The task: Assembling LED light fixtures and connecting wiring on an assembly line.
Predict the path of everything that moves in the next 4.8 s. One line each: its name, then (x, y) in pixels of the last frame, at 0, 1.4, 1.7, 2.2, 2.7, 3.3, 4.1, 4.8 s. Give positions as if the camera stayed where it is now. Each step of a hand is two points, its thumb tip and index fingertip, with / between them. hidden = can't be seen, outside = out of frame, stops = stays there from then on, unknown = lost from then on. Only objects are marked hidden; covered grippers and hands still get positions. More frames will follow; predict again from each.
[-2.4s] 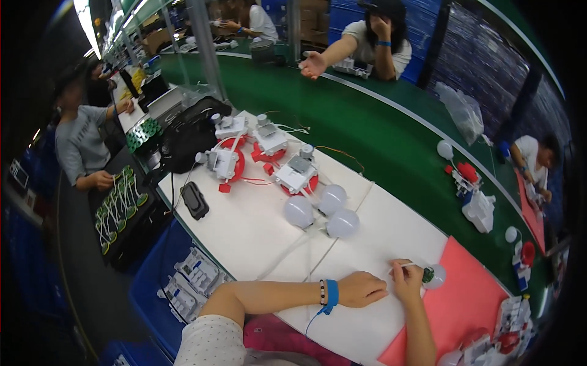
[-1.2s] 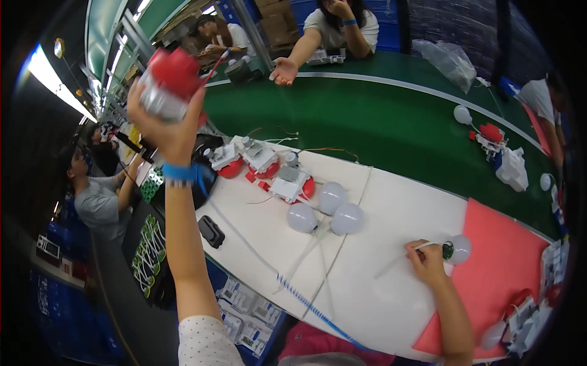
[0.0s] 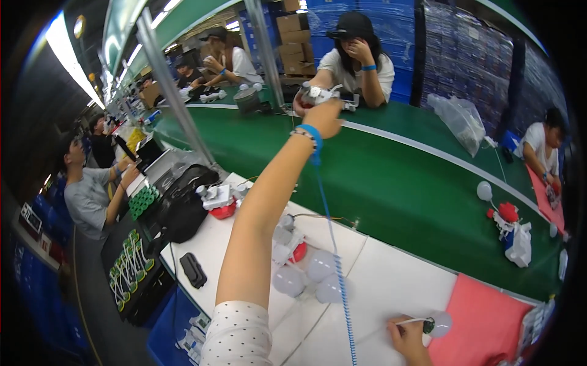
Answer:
white LED bulb with wire: (438, 324) (416, 295) (422, 288) (426, 289) (445, 318) (418, 338) (409, 340) (427, 315)
left hand: (343, 123)/(340, 108) (400, 324)/(407, 318) (400, 328)/(407, 322) (403, 330)/(406, 327) (402, 327)/(405, 327) (398, 329)/(403, 327) (402, 332)/(404, 328) (403, 329)/(401, 327)
right hand: (389, 325)/(389, 324) (401, 324)/(401, 320) (409, 326)/(408, 307) (412, 318)/(408, 318) (409, 327)/(410, 322) (400, 328)/(410, 314) (421, 316)/(404, 318) (423, 311)/(412, 309)

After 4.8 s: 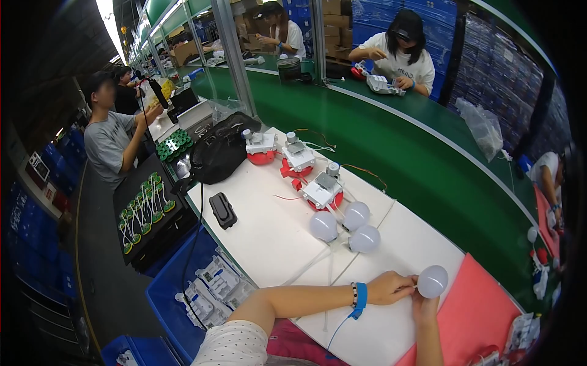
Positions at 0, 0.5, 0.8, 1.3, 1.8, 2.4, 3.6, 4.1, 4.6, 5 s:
white LED bulb with wire: (432, 282) (463, 291) (456, 271) (447, 271) (405, 272) (406, 273) stops
left hand: (411, 291)/(408, 290) (412, 298)/(412, 295) (403, 289)/(403, 288) (403, 292)/(410, 281) (409, 291)/(412, 252) stops
right hand: (429, 279)/(419, 276) (450, 281)/(443, 284) (442, 271)/(428, 268) (413, 279)/(410, 272) (393, 296)/(396, 293) (403, 293)/(407, 278) (413, 290)/(433, 274) (410, 294)/(417, 297) (412, 291)/(420, 286) (413, 292)/(420, 292)

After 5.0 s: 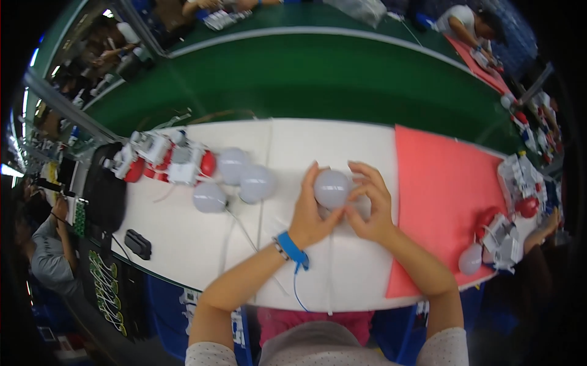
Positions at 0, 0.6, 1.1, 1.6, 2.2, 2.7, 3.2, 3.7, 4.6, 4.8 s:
white LED bulb with wire: (332, 188) (333, 189) (323, 189) (324, 188) (324, 187) (306, 182) (317, 184) (312, 176) (339, 170) (337, 168)
left hand: (342, 208)/(314, 164) (342, 209)/(316, 165) (333, 210)/(319, 172) (333, 208)/(315, 167) (333, 206)/(312, 166) (315, 198)/(285, 162) (315, 194)/(302, 160) (313, 194)/(295, 162) (341, 195)/(312, 159) (340, 193)/(310, 157)
right hand: (349, 205)/(356, 202) (350, 202)/(360, 201) (335, 207)/(350, 211) (325, 210)/(332, 171) (327, 202)/(331, 169) (328, 207)/(323, 192) (324, 217)/(332, 215) (330, 203)/(332, 196) (343, 205)/(341, 204) (344, 203)/(342, 201)

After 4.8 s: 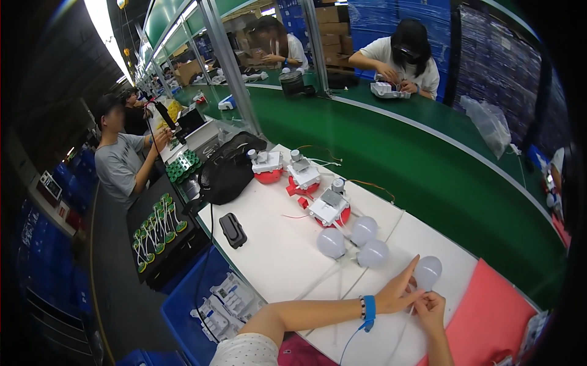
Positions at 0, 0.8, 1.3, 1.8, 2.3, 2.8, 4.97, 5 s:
white LED bulb with wire: (427, 272) (435, 267) (438, 272) (439, 272) (441, 273) (441, 273) (450, 273) (450, 273)
left hand: (419, 291)/(415, 255) (422, 297)/(424, 261) (418, 299)/(428, 266) (418, 300)/(428, 271) (418, 304)/(430, 274) (417, 297)/(429, 280) (419, 294)/(420, 293) (419, 294)/(422, 292)
right hand: (416, 300)/(415, 298) (424, 292)/(420, 290) (427, 290)/(420, 291) (423, 293)/(420, 289) (426, 292)/(420, 289) (421, 295)/(419, 289) (438, 288)/(437, 283) (438, 288)/(437, 283)

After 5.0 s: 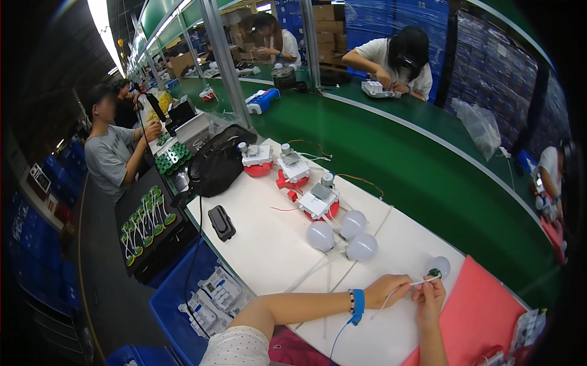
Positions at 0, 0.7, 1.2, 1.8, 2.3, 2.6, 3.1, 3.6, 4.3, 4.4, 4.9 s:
white LED bulb with wire: (437, 268) (438, 320) (403, 310) (427, 298) (434, 306) (426, 290) (422, 282) (435, 281) (447, 271) (446, 264) (454, 264)
left hand: (407, 288)/(410, 287) (404, 290)/(417, 283) (405, 293)/(407, 292) (406, 294)/(410, 292) (407, 298)/(409, 297) (406, 299)/(407, 297) (407, 299)/(411, 296) (406, 299)/(409, 297) stops
right hand: (426, 282)/(425, 278) (419, 292)/(421, 291) (425, 285)/(424, 286) (440, 276)/(433, 279) (444, 285)/(429, 279) (437, 281)/(432, 276) (435, 279)/(430, 279) (443, 279)/(434, 278) (441, 279)/(434, 278) (442, 278)/(433, 276) (440, 275)/(428, 277)

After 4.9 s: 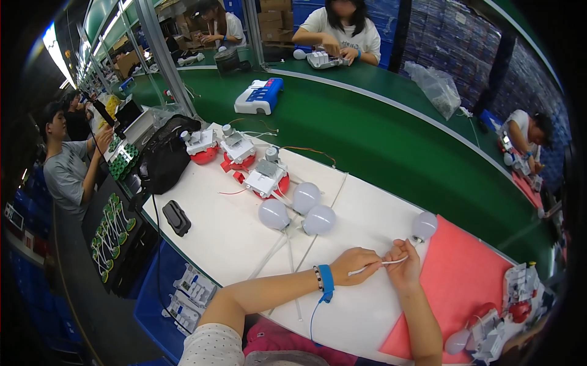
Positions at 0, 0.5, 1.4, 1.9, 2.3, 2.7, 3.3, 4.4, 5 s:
white LED bulb with wire: (424, 226) (424, 227) (424, 227) (424, 228) (421, 226) (422, 225) (426, 232) (421, 235) (415, 235)
right hand: (410, 238)/(398, 243) (403, 241)/(389, 247) (397, 246)/(388, 248) (390, 250)/(384, 252) (394, 247)/(388, 251) (420, 238)/(410, 237) (417, 244)/(403, 243) (401, 252)/(391, 247) (392, 250)/(387, 242)

